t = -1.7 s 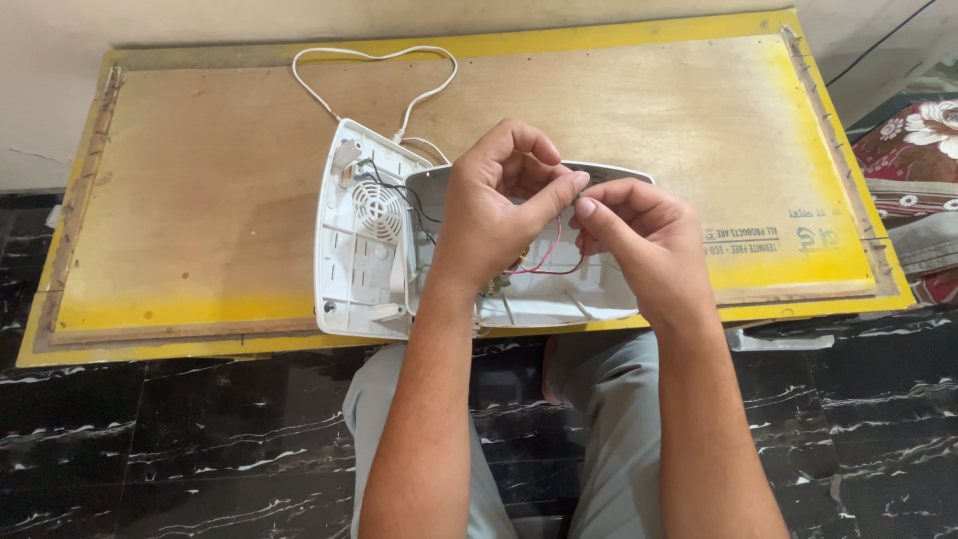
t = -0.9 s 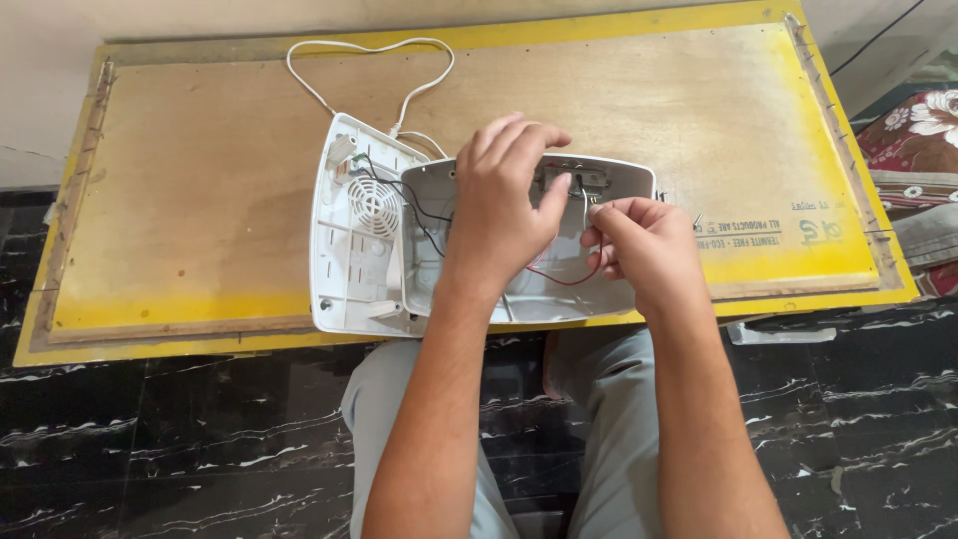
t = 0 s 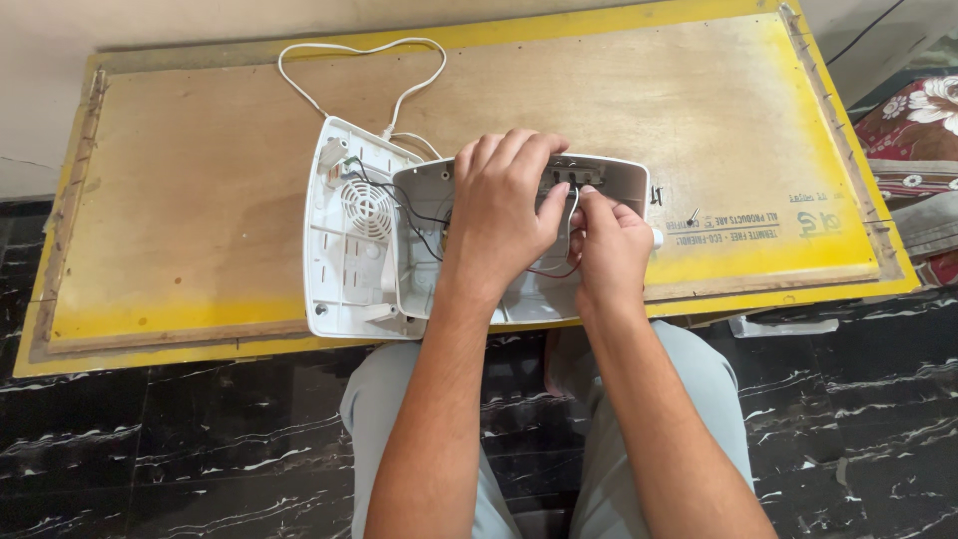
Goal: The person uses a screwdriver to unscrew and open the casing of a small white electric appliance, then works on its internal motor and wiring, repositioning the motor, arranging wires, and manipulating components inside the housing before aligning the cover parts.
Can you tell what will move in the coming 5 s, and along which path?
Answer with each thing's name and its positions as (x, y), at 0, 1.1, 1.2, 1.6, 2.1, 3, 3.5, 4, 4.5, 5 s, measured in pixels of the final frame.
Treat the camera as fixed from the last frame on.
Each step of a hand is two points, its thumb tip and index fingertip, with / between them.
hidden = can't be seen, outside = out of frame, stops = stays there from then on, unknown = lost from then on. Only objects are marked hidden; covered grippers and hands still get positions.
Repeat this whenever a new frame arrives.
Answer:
left hand: (564, 187)/(560, 148) (562, 187)/(561, 153) (563, 188)/(562, 155) (560, 189)/(562, 156) (553, 186)/(564, 152) (558, 188)/(569, 153) (542, 183)/(568, 156) (561, 182)/(570, 152) stops
right hand: (588, 188)/(583, 208) (587, 189)/(584, 210) (589, 188)/(584, 209) (597, 182)/(586, 202) (586, 185)/(582, 190) (593, 191)/(603, 204) (593, 188)/(602, 203) (593, 189)/(605, 196) (597, 200)/(607, 212) (595, 198)/(609, 202)

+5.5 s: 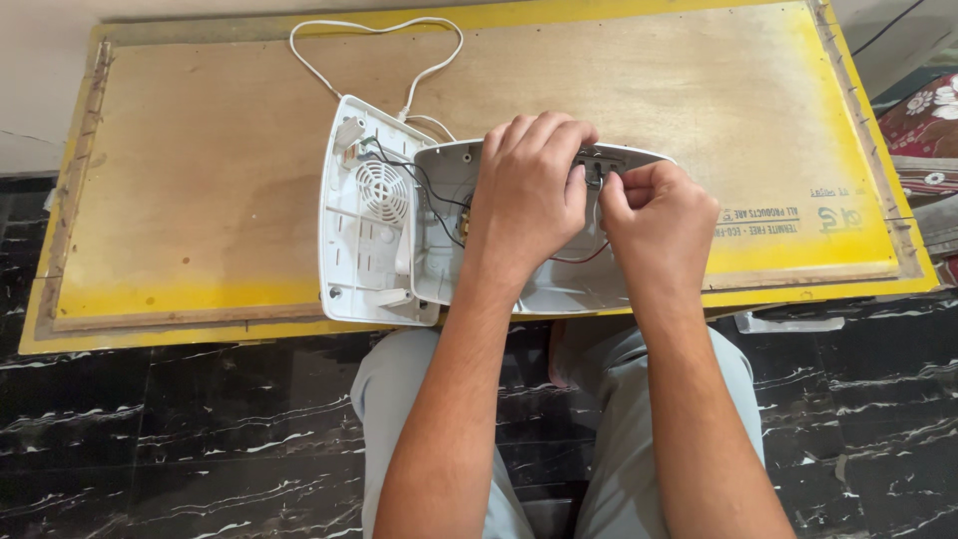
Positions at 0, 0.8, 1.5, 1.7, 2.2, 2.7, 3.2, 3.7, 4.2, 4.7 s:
left hand: (577, 171)/(588, 140) (577, 172)/(589, 142) (577, 174)/(588, 143) (576, 173)/(588, 142) (577, 174)/(589, 144) (576, 173)/(589, 143) (575, 169)/(591, 144) (461, 138)/(457, 102) (417, 146)/(417, 130) (415, 169)/(416, 139)
right hand: (611, 174)/(618, 184) (612, 184)/(617, 196) (611, 183)/(619, 193) (611, 182)/(621, 190) (610, 185)/(624, 186) (609, 185)/(619, 192) (678, 158)/(695, 162) (640, 203)/(647, 192) (642, 180)/(651, 194) (633, 178)/(635, 182)

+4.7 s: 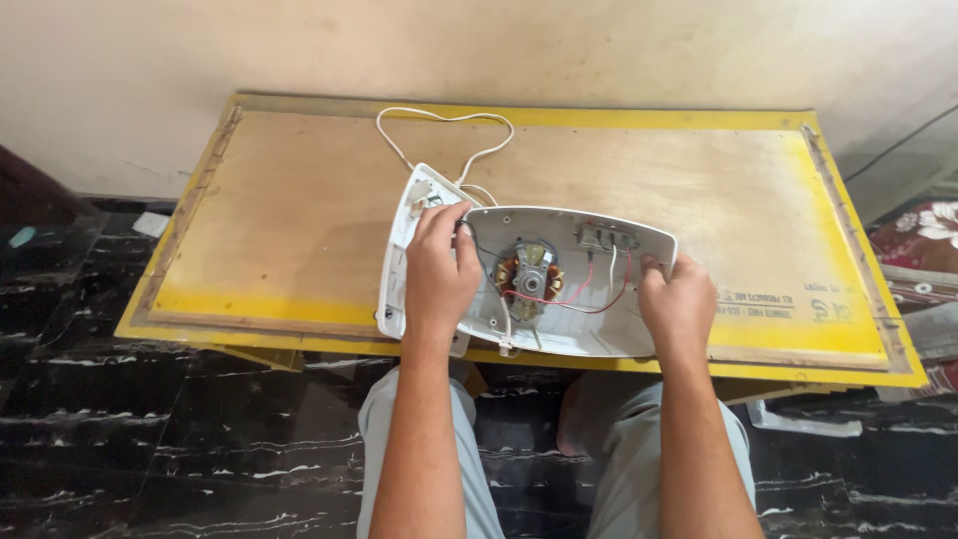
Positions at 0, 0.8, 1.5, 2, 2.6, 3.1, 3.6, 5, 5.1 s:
white appliance housing with motor: (564, 281) (571, 256) (572, 242) (573, 243) (578, 243) (578, 240) (580, 245) (586, 265) (586, 265)
white vented base cover: (410, 259) (410, 259) (410, 259) (410, 259) (410, 259) (410, 259) (410, 259) (456, 283) (461, 286)
left hand: (463, 227)/(467, 204) (467, 221)/(463, 212) (466, 224)/(461, 212) (461, 221)/(458, 203) (479, 215)/(473, 186) (482, 240)/(474, 190) (481, 246)/(477, 200) (428, 267)/(411, 233) (436, 269)/(415, 228)
right hand: (650, 258)/(652, 263) (665, 236)/(668, 229) (659, 227)/(665, 230) (659, 232)/(663, 220) (666, 236)/(673, 228) (661, 247)/(676, 218) (668, 257)/(681, 234) (643, 247)/(683, 210) (586, 255)/(610, 230)

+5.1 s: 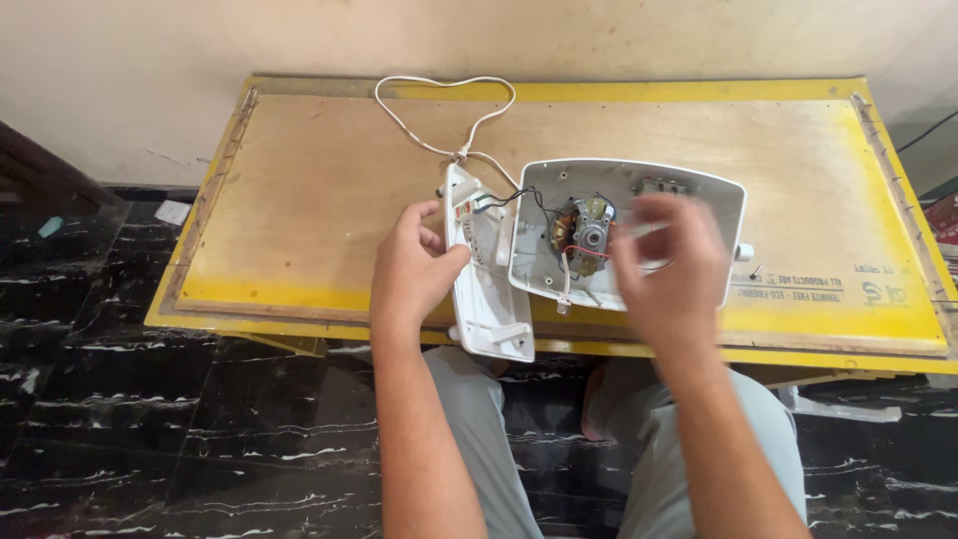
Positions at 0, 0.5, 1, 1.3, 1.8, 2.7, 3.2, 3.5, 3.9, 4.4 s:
white vented base cover: (485, 266) (482, 270) (468, 263) (457, 274) (467, 318) (495, 333) (495, 340) (493, 340) (501, 343) (507, 346)
black wires with green ends: (519, 196) (519, 196) (519, 196) (519, 196) (519, 196) (526, 276) (516, 288) (519, 290) (525, 301) (536, 302)
left hand: (459, 249)/(436, 208) (478, 230)/(440, 199) (428, 183)/(441, 202) (393, 188)/(410, 188) (382, 201)/(402, 224) (459, 214)/(458, 235) (464, 215)/(463, 237) (467, 222)/(461, 244) (488, 236)/(481, 248) (502, 240)/(488, 250)
right hand: (617, 233)/(643, 206) (476, 330)/(503, 293) (495, 312)/(497, 292) (496, 332)/(492, 309) (534, 283)/(530, 288) (534, 304)/(529, 294) (520, 331)/(511, 317) (541, 331)/(532, 318) (547, 287)/(536, 276) (552, 291)/(544, 273)

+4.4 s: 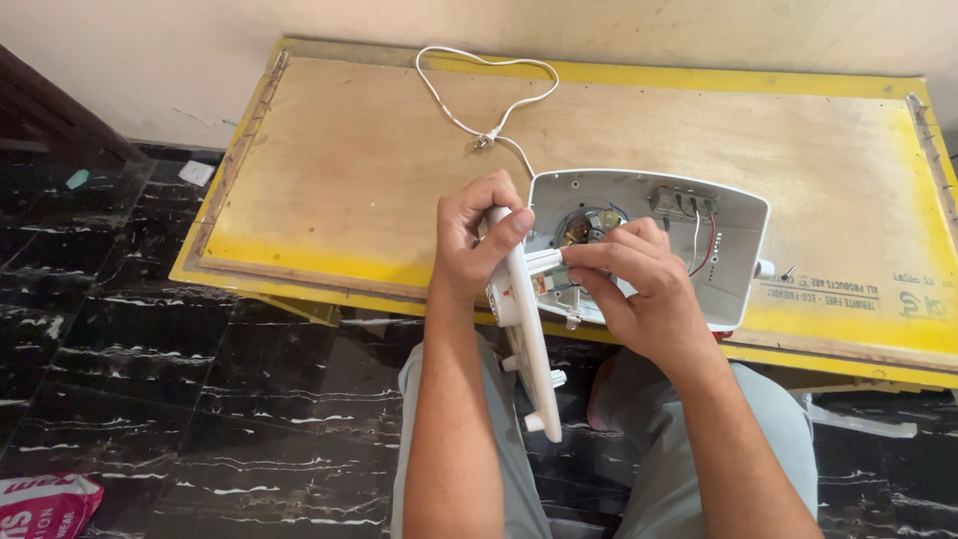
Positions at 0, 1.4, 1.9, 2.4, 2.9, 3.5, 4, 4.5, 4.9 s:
white vented base cover: (525, 326) (521, 326) (519, 324) (528, 322) (542, 323) stops
black wires with green ends: (569, 279) (595, 249) (621, 247) (605, 246) (587, 234) stops
left hand: (530, 219)/(514, 228) (528, 224)/(518, 230) (522, 223)/(512, 230) (535, 217)/(537, 217) (571, 234)/(566, 223) (585, 245)/(574, 229) (577, 226)/(566, 225) (570, 225)/(559, 226) (576, 235)/(563, 230)
right hand: (576, 275)/(570, 255) (610, 248)/(595, 233) (625, 239)/(618, 227) (607, 242)/(599, 224) (588, 245)/(587, 234) (587, 247)/(599, 211) (588, 247)/(601, 210) (583, 248)/(605, 218) (588, 246)/(614, 210)

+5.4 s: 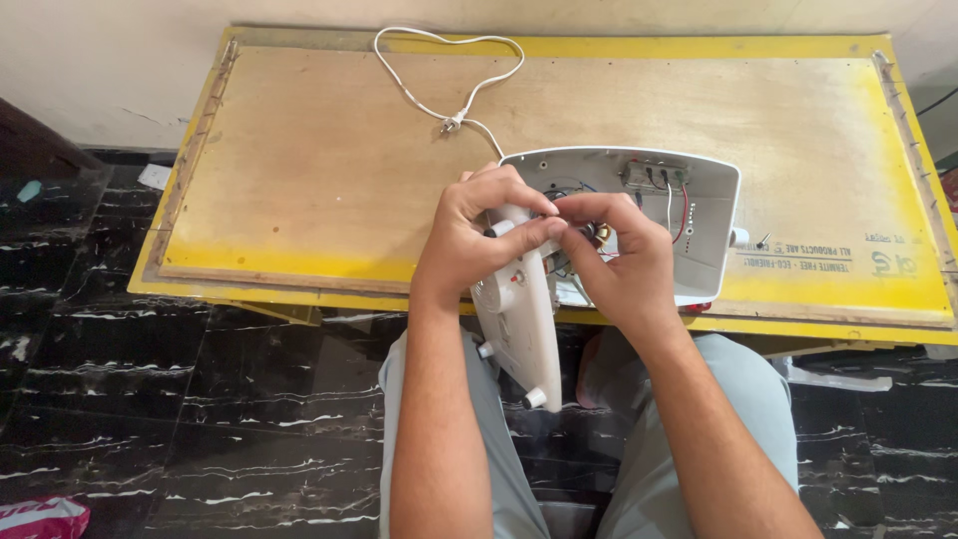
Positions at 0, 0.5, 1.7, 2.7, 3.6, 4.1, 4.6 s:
white vented base cover: (519, 307) (510, 309) (513, 351) stops
black wires with green ends: (560, 220) (561, 213) (538, 230) (548, 238) stops
left hand: (561, 232)/(549, 216) (514, 214)/(506, 213) (525, 221)/(516, 201) (558, 235)/(561, 213) (535, 209)/(541, 203) stops
right hand: (557, 227)/(563, 206) (577, 217)/(577, 205) (549, 231)/(548, 220) (555, 229)/(550, 217) (551, 228)/(551, 217) (549, 230)/(545, 216) (560, 225)/(550, 217)

